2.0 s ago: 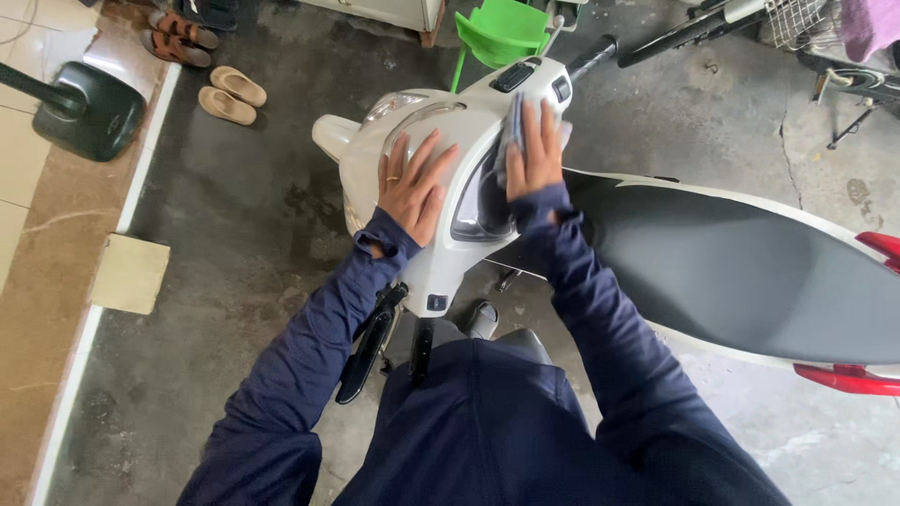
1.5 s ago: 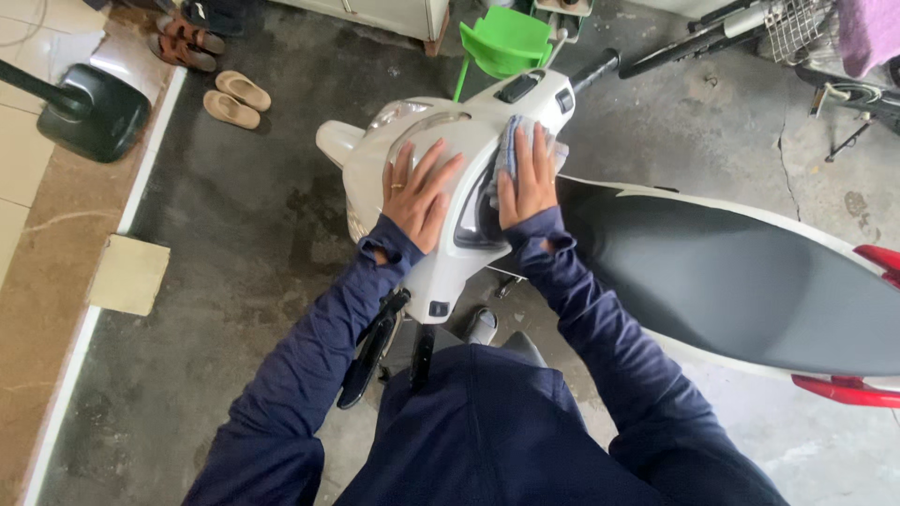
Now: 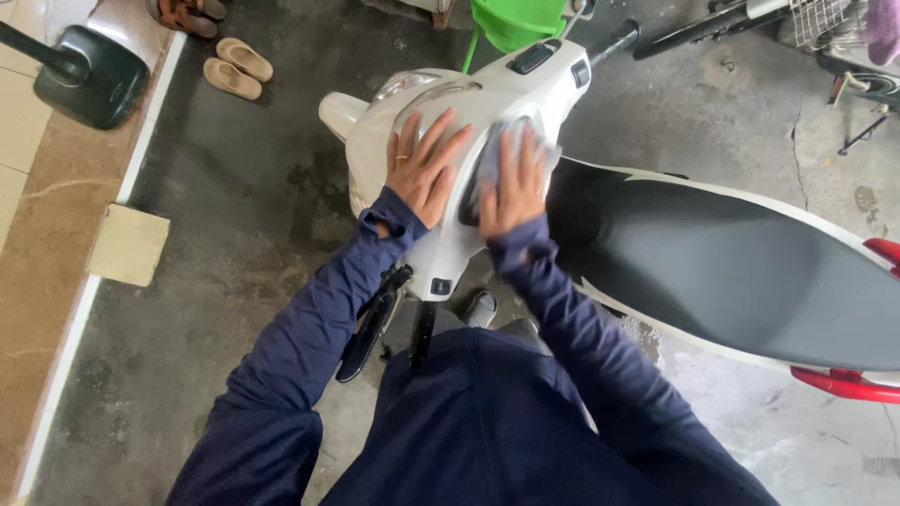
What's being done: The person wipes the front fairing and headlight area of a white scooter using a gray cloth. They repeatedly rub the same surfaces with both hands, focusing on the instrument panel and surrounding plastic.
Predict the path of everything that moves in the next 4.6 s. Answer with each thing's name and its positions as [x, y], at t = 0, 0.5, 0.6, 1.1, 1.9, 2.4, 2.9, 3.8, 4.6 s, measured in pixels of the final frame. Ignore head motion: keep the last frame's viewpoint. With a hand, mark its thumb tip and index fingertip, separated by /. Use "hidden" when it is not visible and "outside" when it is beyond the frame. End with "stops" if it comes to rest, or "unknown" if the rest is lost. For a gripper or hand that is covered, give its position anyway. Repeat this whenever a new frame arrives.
gray cloth: [515, 155] [470, 250] [475, 228] [490, 204] [478, 206] [494, 215] [537, 128] [529, 163] [546, 143]
right hand: [492, 180]/[508, 138] [448, 275]/[451, 232] [448, 263]/[450, 223] [460, 232]/[466, 190] [456, 250]/[447, 214] [477, 241]/[473, 201] [509, 162]/[514, 117] [505, 184]/[521, 140] [528, 164]/[549, 123]

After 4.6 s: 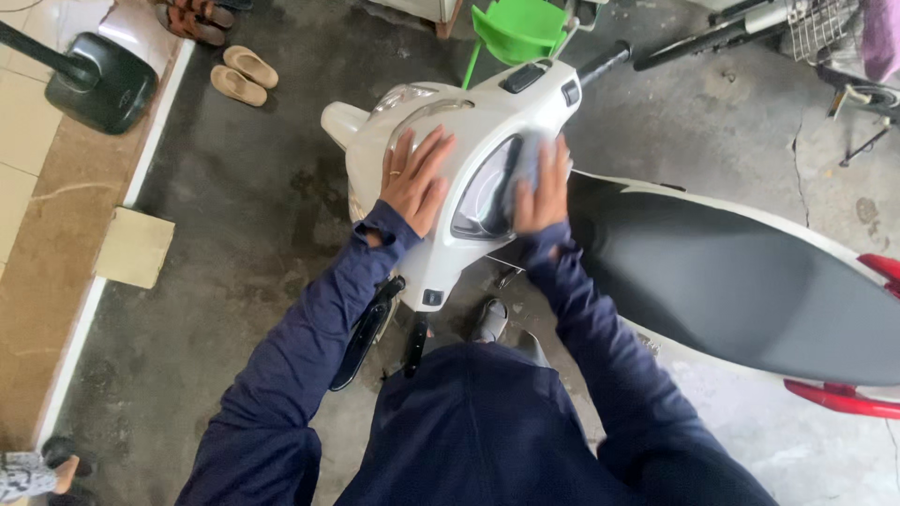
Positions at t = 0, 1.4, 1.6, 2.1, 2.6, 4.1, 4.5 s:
gray cloth: [537, 162] [451, 164] [434, 152] [451, 148] [485, 102] [420, 155] [419, 166]
left hand: [442, 182]/[452, 141] [454, 199]/[467, 144] [439, 183]/[456, 143] [462, 180]/[474, 145] [501, 122]/[503, 103] [438, 174]/[449, 143] [431, 187]/[438, 150]
right hand: [520, 181]/[541, 142] [509, 204]/[527, 161] [483, 204]/[510, 166] stops

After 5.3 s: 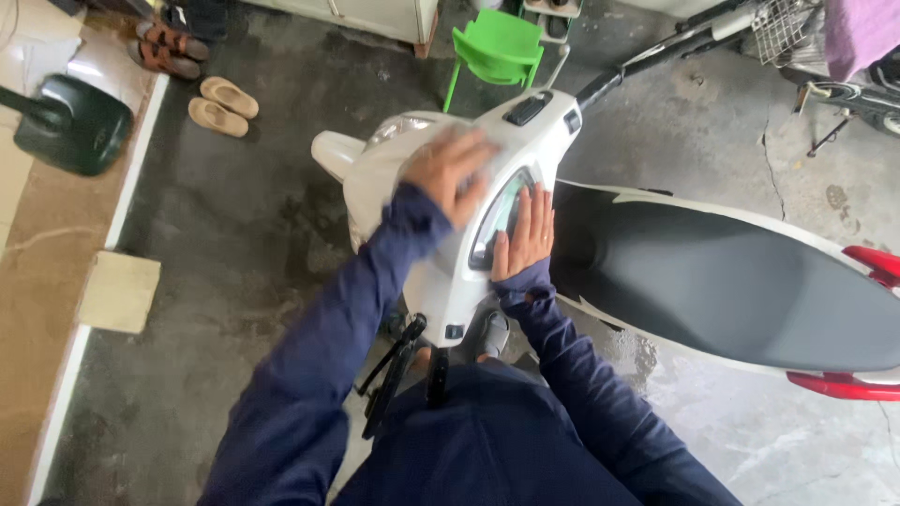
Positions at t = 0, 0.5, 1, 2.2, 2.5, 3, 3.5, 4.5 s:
gray cloth: [464, 152] [463, 146] [437, 186] [526, 187] [520, 225] [548, 152] [526, 194] [500, 273]
left hand: [480, 182]/[492, 157] [476, 174]/[483, 148] [458, 219]/[464, 187] [467, 210]/[478, 173] stops
right hand: [499, 232]/[523, 190] [497, 231]/[520, 189] [498, 232]/[523, 190] [501, 208]/[521, 168] [490, 251]/[503, 209] [520, 168]/[548, 130] [501, 211]/[518, 171] [466, 297]/[484, 258]

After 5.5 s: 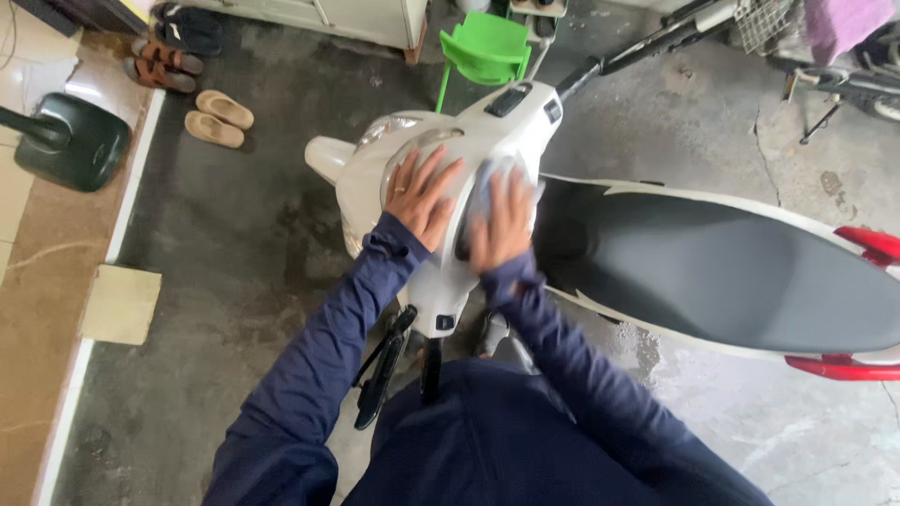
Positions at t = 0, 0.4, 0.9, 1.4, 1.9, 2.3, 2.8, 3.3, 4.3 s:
gray cloth: [506, 186] [511, 160] [533, 129] [476, 258] [496, 223] [525, 201] [500, 208] [536, 130] [519, 164]
right hand: [474, 219]/[489, 179] [491, 170]/[508, 133] [507, 159]/[523, 122] [447, 281]/[461, 241] [471, 246]/[486, 208] [507, 221]/[530, 189] [483, 227]/[495, 190] [510, 150]/[523, 112] [497, 183]/[514, 143]

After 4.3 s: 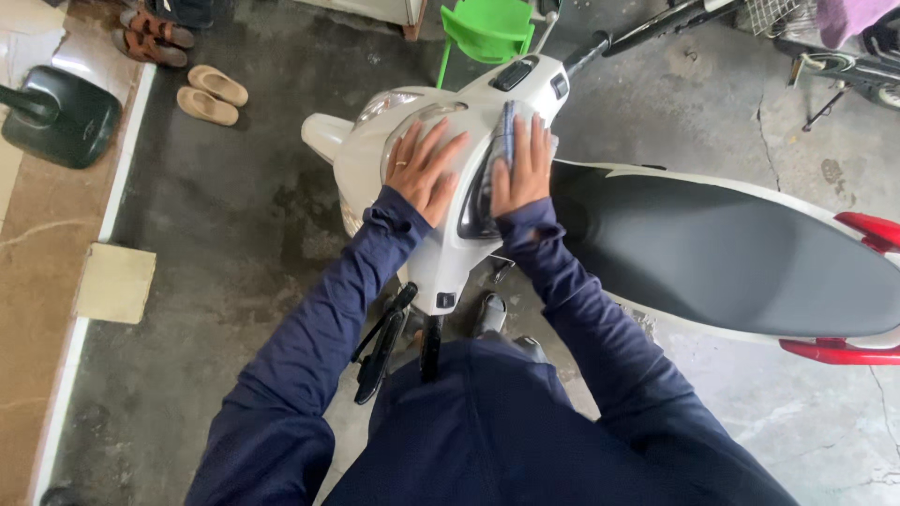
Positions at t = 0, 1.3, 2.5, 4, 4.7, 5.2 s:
gray cloth: [523, 139] [530, 184] [510, 143] [507, 184] [504, 157] [497, 168]
right hand: [500, 159]/[517, 117] [511, 209]/[527, 173] [483, 175]/[499, 132] [485, 208]/[501, 171] [474, 196]/[485, 155] [470, 192]/[489, 150]

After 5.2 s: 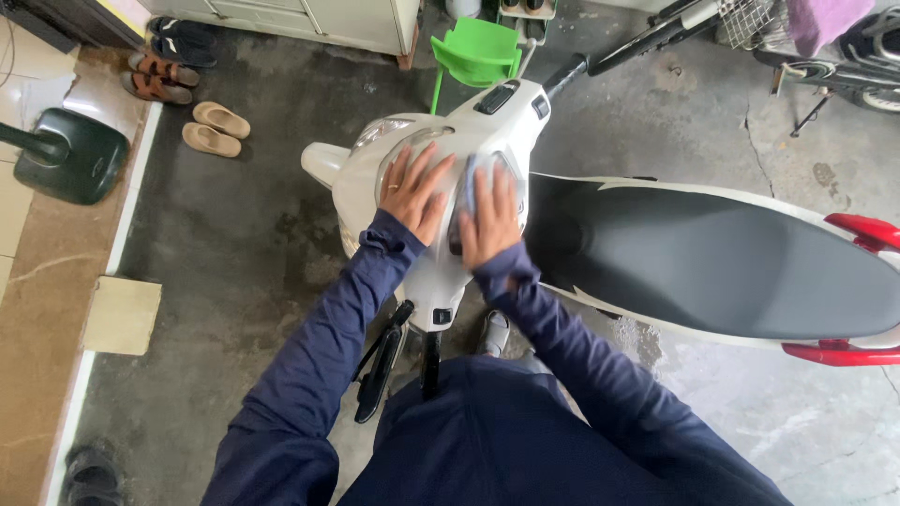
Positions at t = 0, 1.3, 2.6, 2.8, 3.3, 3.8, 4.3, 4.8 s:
gray cloth: [489, 186] [523, 179] [472, 255] [488, 226] [454, 229] [450, 230] [439, 222] [421, 207]
left hand: [446, 195]/[455, 158] [448, 196]/[457, 158] [450, 197]/[459, 159] [449, 198]/[458, 160] [431, 188]/[448, 157] [419, 195]/[448, 180] [407, 182]/[437, 177] [428, 174]/[458, 181]
right hand: [465, 209]/[481, 169] [503, 200]/[522, 167] [440, 279]/[459, 243] [463, 241]/[486, 211] [427, 245]/[446, 209] [416, 244]/[437, 204] [407, 219]/[434, 192] [402, 185]/[432, 183]

